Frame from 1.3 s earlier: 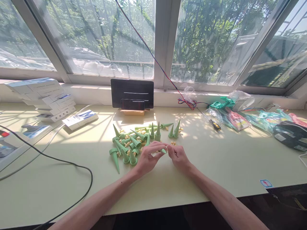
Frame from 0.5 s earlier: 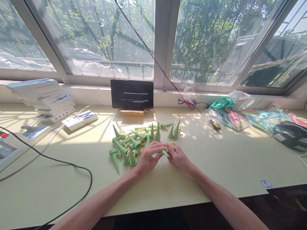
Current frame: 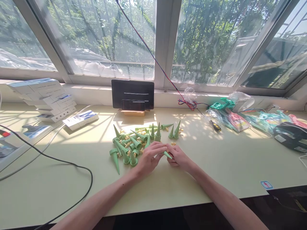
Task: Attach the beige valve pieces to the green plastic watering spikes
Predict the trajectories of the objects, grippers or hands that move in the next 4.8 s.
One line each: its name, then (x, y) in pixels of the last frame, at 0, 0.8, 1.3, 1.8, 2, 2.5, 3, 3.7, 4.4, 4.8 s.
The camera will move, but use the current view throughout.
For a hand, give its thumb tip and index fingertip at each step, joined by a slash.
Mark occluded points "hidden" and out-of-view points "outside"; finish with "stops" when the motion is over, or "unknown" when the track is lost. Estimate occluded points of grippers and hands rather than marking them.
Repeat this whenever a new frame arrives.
green plastic watering spike: (166, 153) (163, 150) (162, 150) (163, 153) (163, 153) (171, 148) (165, 133) (163, 133) stops
left hand: (164, 152)/(170, 151) (166, 151)/(170, 147) (167, 151)/(169, 148) (168, 154)/(169, 156) (168, 155)/(170, 155) (171, 164)/(168, 170) (171, 169)/(164, 174) (170, 169)/(163, 174) (169, 168)/(165, 173) (168, 167)/(164, 172)
right hand: (165, 144)/(174, 155) (167, 142)/(174, 154) (170, 141)/(175, 154) (168, 150)/(166, 147) (166, 150)/(167, 153) (175, 142)/(174, 145) (167, 129)/(169, 133) (163, 131)/(164, 135) (165, 129)/(163, 126) (158, 134)/(160, 131)

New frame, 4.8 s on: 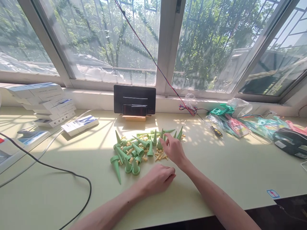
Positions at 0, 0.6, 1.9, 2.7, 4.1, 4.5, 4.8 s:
green plastic watering spike: (160, 142) (161, 142) (170, 145) (164, 147) stops
left hand: (172, 175)/(168, 181) (171, 175)/(168, 182) (167, 159)/(163, 156) (167, 155)/(167, 147) (158, 148)/(162, 146) (163, 152)/(163, 153) (162, 151)/(163, 153)
right hand: (161, 139)/(162, 136) (160, 140)/(161, 140) (169, 148)/(170, 151) (169, 149)/(167, 155) (168, 158)/(165, 157) (167, 157)/(165, 158) (166, 152)/(165, 154)

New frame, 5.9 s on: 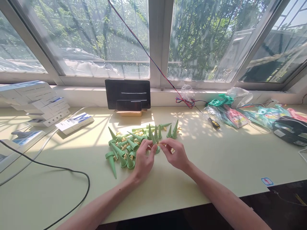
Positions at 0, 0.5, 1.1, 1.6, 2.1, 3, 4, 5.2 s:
right hand: (162, 145)/(160, 146) (161, 146)/(159, 148) (161, 145)/(159, 147) (161, 145)/(159, 148) (162, 144)/(162, 147) (160, 144)/(163, 149) (161, 143)/(164, 150) (161, 143)/(163, 152)

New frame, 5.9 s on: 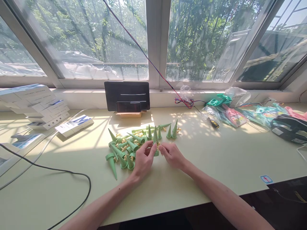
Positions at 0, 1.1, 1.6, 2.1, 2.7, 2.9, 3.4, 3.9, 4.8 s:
left hand: (158, 145)/(158, 143) (162, 153)/(160, 142) stops
right hand: (159, 145)/(165, 155) (158, 147)/(165, 158) (157, 149)/(163, 157) (157, 151)/(158, 154) (159, 151)/(160, 156) (159, 150)/(161, 156) (160, 148)/(164, 156) (158, 147)/(161, 155) (159, 150)/(162, 156)

